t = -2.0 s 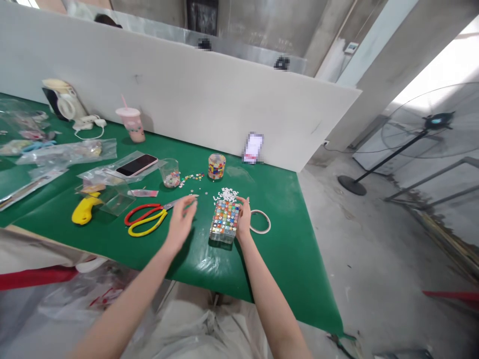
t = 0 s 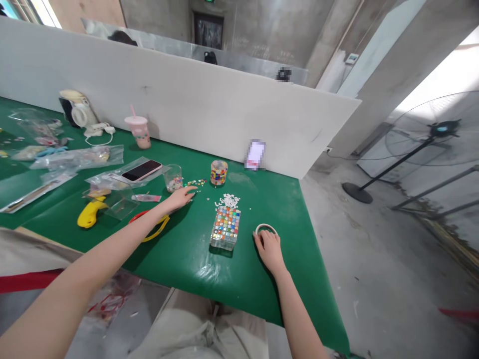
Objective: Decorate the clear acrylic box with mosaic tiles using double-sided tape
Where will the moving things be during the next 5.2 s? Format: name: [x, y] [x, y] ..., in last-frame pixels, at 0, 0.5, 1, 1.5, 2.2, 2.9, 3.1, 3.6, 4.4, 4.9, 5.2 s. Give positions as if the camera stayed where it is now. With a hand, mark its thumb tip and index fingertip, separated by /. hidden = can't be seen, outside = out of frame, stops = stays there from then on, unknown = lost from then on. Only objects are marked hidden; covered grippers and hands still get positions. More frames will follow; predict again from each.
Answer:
white double-sided tape roll: [266, 233] [266, 233] [266, 233] [266, 233] [269, 231] [264, 223] [259, 219] [245, 239] hidden [261, 243] [255, 257]
small mosaic tile: hidden hidden hidden hidden hidden hidden [212, 208] [221, 234] hidden hidden hidden
left hand: [196, 198]/[195, 194] [196, 196]/[196, 193] [194, 198]/[194, 195] [204, 195]/[202, 193] [220, 189]/[219, 186] [212, 195]/[200, 209] [217, 208]/[207, 221] [221, 230]/[221, 234] [232, 241]/[244, 235] [231, 254]/[242, 247] [220, 237]/[220, 236]
right hand: [254, 234]/[257, 243] [255, 233]/[257, 243] [255, 233]/[258, 243] [255, 233]/[258, 243] [255, 232]/[258, 242] [267, 228]/[263, 233] [263, 230]/[260, 235] [250, 257]/[245, 259] [254, 266]/[238, 248] [252, 262]/[241, 258] [251, 277]/[247, 290]

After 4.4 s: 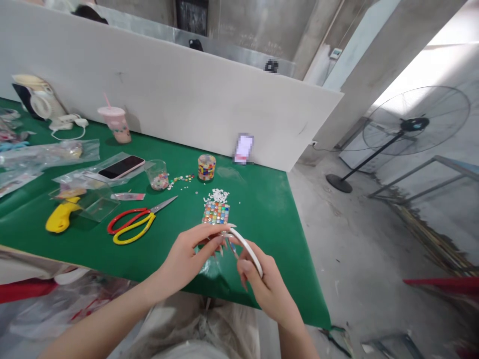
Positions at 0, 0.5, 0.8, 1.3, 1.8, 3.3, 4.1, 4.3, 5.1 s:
white double-sided tape roll: [244, 251] [237, 244] [239, 256] [227, 266] [235, 254] [228, 268] stops
left hand: [220, 237]/[232, 230] [217, 250]/[229, 242] [206, 234]/[207, 233] [212, 245]/[218, 252] [211, 261]/[220, 244] [212, 241]/[216, 255] [220, 243]/[225, 254] [222, 246]/[225, 255] [221, 250]/[225, 259]
right hand: [241, 261]/[226, 244] [240, 257]/[229, 253] [238, 271]/[235, 284] [231, 274]/[224, 286] [245, 259]/[234, 270] [236, 276]/[230, 294] [235, 269]/[227, 281] stops

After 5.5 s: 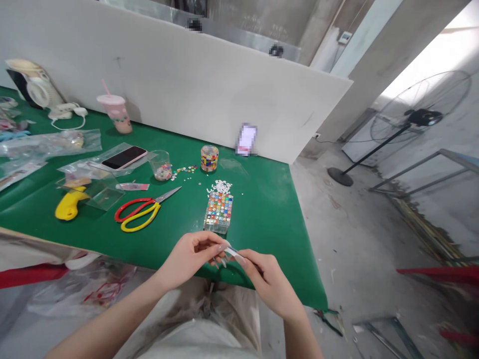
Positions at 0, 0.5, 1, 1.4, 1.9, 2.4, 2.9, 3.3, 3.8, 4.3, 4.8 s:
white double-sided tape roll: [234, 254] [248, 253] [255, 228] stops
small mosaic tile: hidden hidden [220, 231] [239, 238] [244, 237] [250, 241] [247, 244] [247, 244] [248, 248] [250, 251] [246, 252]
left hand: [226, 247]/[227, 247] [193, 209]/[191, 206] [223, 233]/[222, 240] [237, 231]/[237, 205] [236, 233]/[251, 213] [238, 255]/[244, 262] [236, 254]/[233, 269] [231, 254]/[227, 273] [230, 253]/[226, 273] [224, 263]/[230, 278] [227, 260]/[219, 275]
right hand: [238, 257]/[231, 270] [262, 257]/[248, 267] [247, 231]/[246, 227] [246, 232]/[239, 260] [245, 236]/[232, 251] [257, 230]/[249, 262] [252, 237]/[250, 268] [250, 238]/[247, 266] [248, 238]/[252, 269] [253, 241]/[249, 274] [246, 247]/[247, 272]

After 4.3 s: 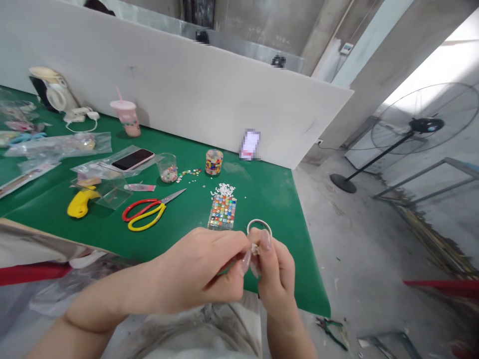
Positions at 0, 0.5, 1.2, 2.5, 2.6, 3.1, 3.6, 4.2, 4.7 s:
small mosaic tile: [255, 248] [252, 249] [254, 245] [259, 249] [261, 250] [257, 247] [253, 242] [252, 239] [247, 243]
left hand: [231, 258]/[237, 273] [233, 256]/[226, 270] [234, 249]/[230, 267] [223, 241]/[232, 253] [221, 235]/[232, 247] [220, 256]/[229, 273] [205, 264]/[211, 283] [207, 271]/[211, 295] [204, 187]/[202, 190]
right hand: [258, 238]/[255, 270] [252, 244]/[253, 268] [255, 241]/[251, 264] [264, 238]/[250, 267] [267, 238]/[250, 269] [262, 235]/[246, 263] [259, 231]/[240, 254] [255, 230]/[243, 256] [250, 230]/[247, 258]

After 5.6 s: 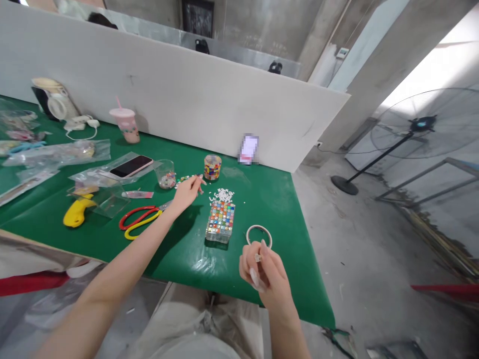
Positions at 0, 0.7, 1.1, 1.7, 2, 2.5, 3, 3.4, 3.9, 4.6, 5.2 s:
small mosaic tile: [257, 257] [254, 281] [258, 294] [254, 296] [253, 290] [256, 274] [258, 271] hidden hidden hidden hidden
left hand: [206, 178]/[206, 186] [233, 335]/[246, 272] [223, 358]/[240, 293] [221, 357]/[239, 294] [216, 339]/[238, 292] [212, 337]/[234, 290] [214, 327]/[239, 282] [200, 254]/[210, 251] [198, 251]/[205, 254] [199, 235]/[204, 235] [211, 224]/[216, 221]
right hand: [261, 243]/[254, 277] [263, 273]/[243, 301] [268, 285]/[244, 315] [263, 286]/[241, 321] [261, 278]/[240, 314] [265, 260]/[244, 292] [263, 258]/[243, 289] [240, 240]/[241, 254] [228, 233]/[226, 235] [218, 239]/[229, 232] [213, 248]/[224, 233]

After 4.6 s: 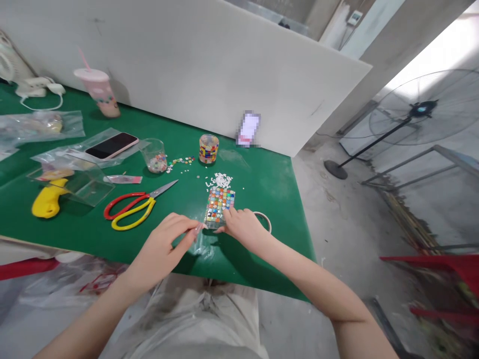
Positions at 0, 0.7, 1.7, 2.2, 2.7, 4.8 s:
left hand: [198, 228]/[203, 228] [210, 214]/[215, 210] [219, 218]/[221, 196] [219, 219]/[218, 194] [215, 209]/[217, 193] unknown
right hand: [217, 228]/[228, 220] [212, 238]/[223, 222] unknown

